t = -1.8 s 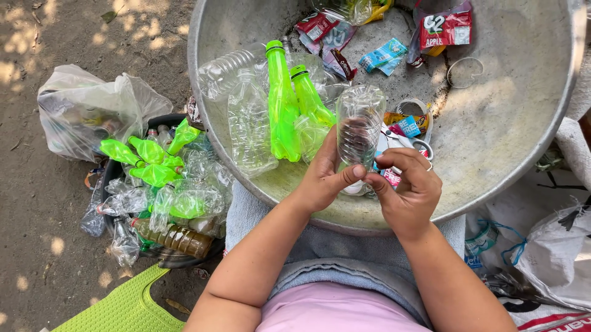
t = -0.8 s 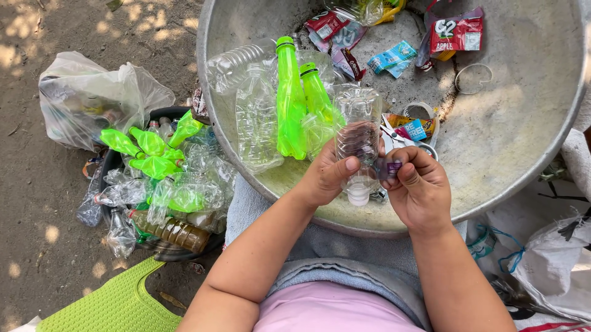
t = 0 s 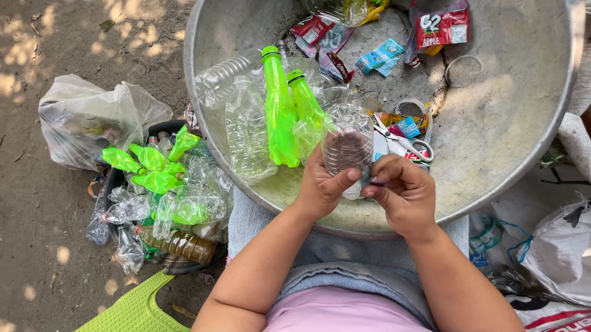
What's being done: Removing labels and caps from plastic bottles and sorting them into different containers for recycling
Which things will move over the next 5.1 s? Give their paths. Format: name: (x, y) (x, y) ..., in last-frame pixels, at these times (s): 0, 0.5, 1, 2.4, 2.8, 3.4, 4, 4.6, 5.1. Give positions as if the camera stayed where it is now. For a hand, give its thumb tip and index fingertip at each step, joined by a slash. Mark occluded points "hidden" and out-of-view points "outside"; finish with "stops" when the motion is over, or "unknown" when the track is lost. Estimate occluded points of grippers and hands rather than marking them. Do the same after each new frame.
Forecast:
clear ribbed plastic bottle: (348, 148) (342, 155) (346, 160) (335, 158) (337, 160) (343, 170) (274, 163) (289, 155) (297, 150)
small purple and blue label: (369, 175) (380, 188) (380, 190) (376, 183) (379, 186) (393, 188) (435, 160) (445, 141) (450, 131)
white bottle cap: (352, 193) (349, 204) (339, 220) (342, 225) (331, 230) (334, 239) (283, 235) (292, 221) (294, 217)
left hand: (355, 170)/(348, 144) (336, 165)/(356, 139) (330, 156)/(360, 145) (301, 150)/(355, 151) (305, 149)/(359, 158) (312, 146)/(370, 158) (250, 143)/(291, 159) (255, 137)/(312, 145) (261, 134)/(314, 148)
right hand: (361, 189)/(377, 187) (385, 195)/(399, 190) (397, 198)/(401, 189) (409, 185)/(408, 179) (414, 187)/(413, 180) (421, 186)/(418, 180) (469, 160)/(452, 141) (481, 125)/(483, 124) (515, 113)/(495, 108)

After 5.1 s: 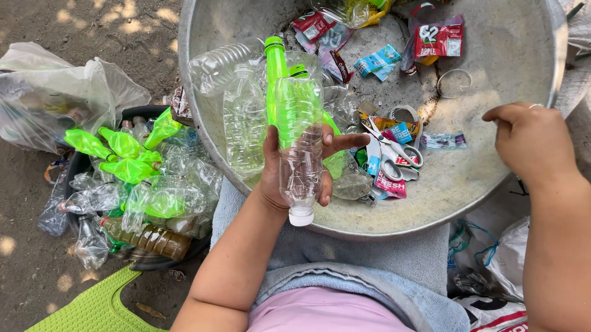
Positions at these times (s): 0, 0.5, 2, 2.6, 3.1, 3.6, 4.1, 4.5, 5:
clear ribbed plastic bottle: (300, 146) (323, 128) (336, 173) (268, 99) stops
white bottle cap: (301, 216) (353, 187) (465, 180) hidden hidden hidden (442, 77) (442, 77) hidden
white-handled scissors: (392, 150) (392, 150) (392, 150) (392, 150) (382, 149) (391, 143) (408, 140) (444, 132) (499, 124)
green Mountain Dew bottle: (377, 4) (377, 4) (377, 4) (377, 4) (377, 4) (377, 4) outside outside hidden
Mountain Dew label with white back: hidden hidden hidden outside outside outside outside (349, 2) (358, 37)
left hand: (271, 127)/(326, 146) (301, 136)/(330, 107) (287, 160)/(306, 174) (301, 143)/(249, 111) (382, 81)/(368, 59) outside outside outside (346, 10)/(336, 16)
right hand: (511, 123)/(492, 117) (405, 160)/(408, 131) (452, 184)/(473, 167) (445, 150)/(440, 131) (398, 166)/(410, 162) (399, 160)/(401, 146) (409, 171)/(398, 130) (440, 173)/(408, 130) (472, 154)/(442, 127)

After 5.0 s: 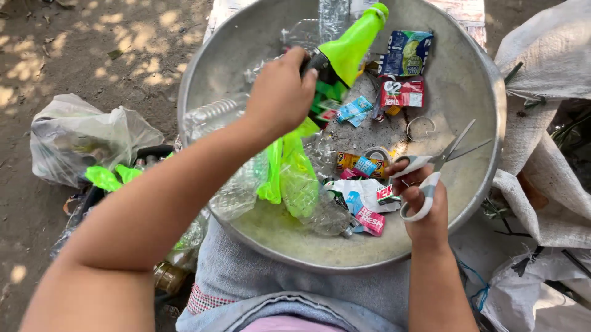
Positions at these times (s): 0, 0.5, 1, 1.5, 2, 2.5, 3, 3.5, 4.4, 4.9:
white-handled scissors: (436, 166) (323, 219) (347, 216) (325, 236) (321, 237) (321, 235) (326, 227) (328, 217) (335, 217) (336, 213)
green Mountain Dew bottle: (334, 69) (211, 164) (191, 156) (175, 168) (247, 166) (216, 167) (220, 168) (202, 170) (279, 164) (275, 163)
Mountain Dew label with white back: (325, 90) (300, 140) (315, 149) (294, 170) (308, 179) (304, 174) (307, 178) (311, 177) (331, 193) (329, 192)
left hand: (311, 71)/(304, 74) (275, 143)/(274, 129) (297, 152)/(288, 127) (244, 156)/(299, 128) (290, 207)/(328, 154) (293, 180)/(304, 153) (294, 180)/(307, 142) (290, 170)/(324, 151) (320, 182)/(333, 154) (319, 184)/(332, 153)
right hand: (414, 191)/(398, 167) (337, 242)/(320, 237) (371, 256)/(335, 224) (344, 277)/(328, 254) (340, 273)/(327, 261) (340, 266)/(332, 264) (347, 253)/(331, 255) (344, 245)/(334, 250) (349, 234)/(340, 245) (351, 233)/(343, 245)

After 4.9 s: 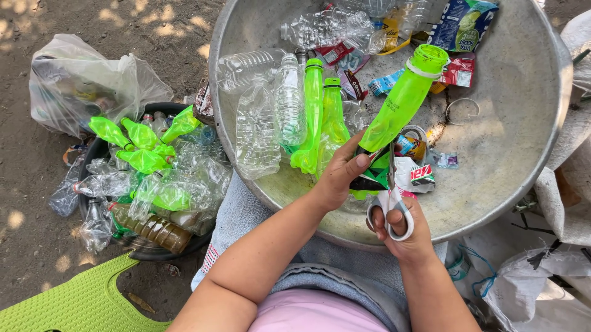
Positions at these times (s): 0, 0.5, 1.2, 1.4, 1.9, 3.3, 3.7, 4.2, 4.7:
white-handled scissors: (391, 189) (452, 178) (479, 181) (461, 186) (478, 175) (472, 156) (467, 160) (465, 165) (466, 175)
green Mountain Dew bottle: (392, 118) (398, 125) (381, 145) (389, 166) (372, 152) (301, 161) (318, 141) (302, 148) (302, 148)
Mountain Dew label with white back: (372, 168) (371, 166) (415, 174) (394, 190) (395, 183) (427, 195) (418, 190) stops
crushed clear bottle: (323, 30) (323, 30) (323, 30) (323, 30) (323, 30) (323, 30) (323, 30) (372, 19) (360, 34)
crumpled bluish clear bottle: (380, 8) (380, 8) (380, 8) (380, 8) (380, 8) (380, 8) (380, 8) (380, 8) outside
left hand: (367, 157)/(380, 126) (379, 178)/(381, 127) (384, 151)/(372, 125) (402, 204)/(383, 122) (382, 188)/(365, 107) (300, 162)/(262, 121) (318, 122)/(324, 97) (338, 24)/(349, 11) outside
right hand: (398, 211)/(380, 224) (394, 176)/(423, 163) (422, 177)/(450, 165) (408, 196)/(428, 169) (418, 175)/(450, 163) (456, 170)/(493, 163) (453, 172)/(481, 159) (445, 175)/(474, 157) (441, 180)/(469, 162)

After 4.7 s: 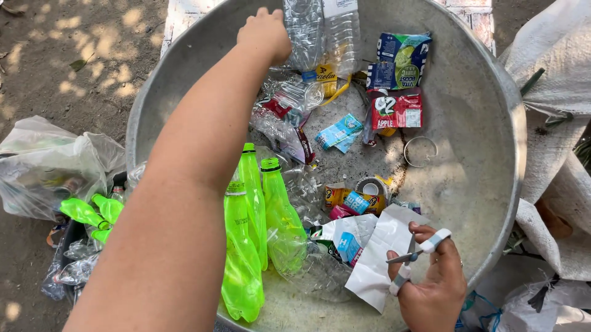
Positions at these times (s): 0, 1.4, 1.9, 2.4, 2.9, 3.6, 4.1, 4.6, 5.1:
white-handled scissors: (416, 256) (393, 263) (425, 260) (445, 234) (422, 209) (432, 224) (391, 198) (393, 209) (439, 262)
clear bottle with white label: (342, 28) (322, 34) (414, 134) (311, 327) (318, 305) (328, 311) outside outside outside
white bottle cap: hidden hidden (477, 24) (374, 234) (374, 235) (380, 245) (379, 259) (378, 277) (376, 299)
crumpled bluish clear bottle: (303, 33) (275, 93) stops
left hand: (276, 43)/(275, 22) (317, 8)/(280, 34) (391, 189)/(386, 127) (328, 313)/(290, 270) (319, 316)/(305, 256) (321, 327)/(312, 256) (283, 290)/(300, 269) (296, 318)/(297, 262) outside
right hand: (391, 262)/(416, 241) (379, 266)/(399, 244) (386, 261)/(421, 239) (407, 237)/(415, 220) (380, 221)/(398, 212) (391, 235)/(404, 224) (368, 212)/(377, 219) (369, 231)/(374, 225) (396, 294)/(387, 253)

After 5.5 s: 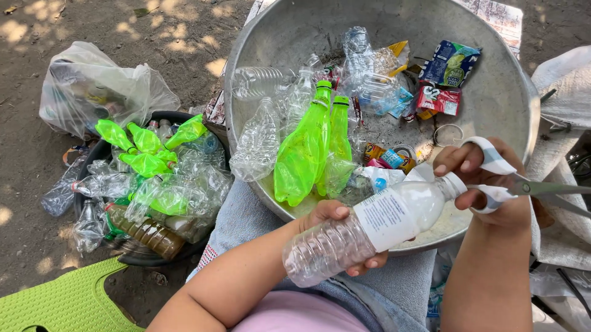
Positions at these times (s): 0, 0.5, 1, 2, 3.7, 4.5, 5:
white-handled scissors: (513, 184) (462, 150) (499, 156) (448, 164) (430, 192) (410, 201) (387, 213)
clear bottle with white label: (369, 226) (385, 198) (388, 214) (371, 198) hidden (359, 129) (361, 143)
white bottle cap: (453, 184) (435, 169) (456, 155) hidden hidden hidden hidden
left hand: (342, 213)/(397, 233) (369, 235)/(373, 168) (380, 230)/(399, 195) (349, 200)/(380, 179) unknown
right hand: (465, 208)/(469, 170) (440, 173)/(447, 157) (444, 162)/(468, 154) (430, 192)/(431, 177) (419, 210)/(424, 203) (402, 234)/(380, 204) (405, 243)/(372, 227)

